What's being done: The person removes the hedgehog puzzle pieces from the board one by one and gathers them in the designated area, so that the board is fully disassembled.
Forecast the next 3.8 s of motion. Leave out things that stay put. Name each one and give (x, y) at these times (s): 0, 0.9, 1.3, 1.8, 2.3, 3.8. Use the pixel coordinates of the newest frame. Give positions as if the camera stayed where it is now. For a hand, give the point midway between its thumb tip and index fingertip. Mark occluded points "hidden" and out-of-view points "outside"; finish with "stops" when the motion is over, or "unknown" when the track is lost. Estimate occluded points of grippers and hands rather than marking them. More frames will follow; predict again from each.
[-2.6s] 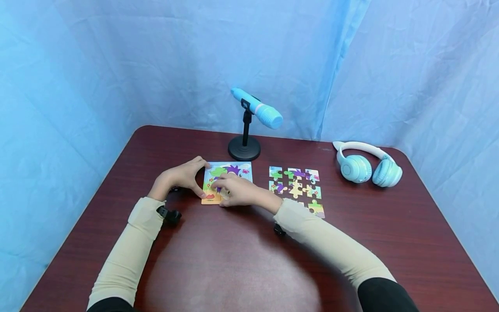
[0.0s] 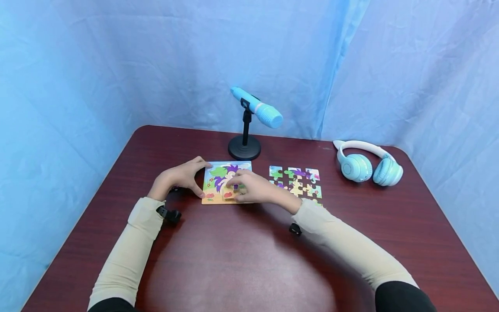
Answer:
orange corner puzzle piece with red spot: (230, 197) (267, 201) (272, 206) (275, 206) (275, 206) hidden
right hand: (234, 192) (271, 201) (277, 204) stops

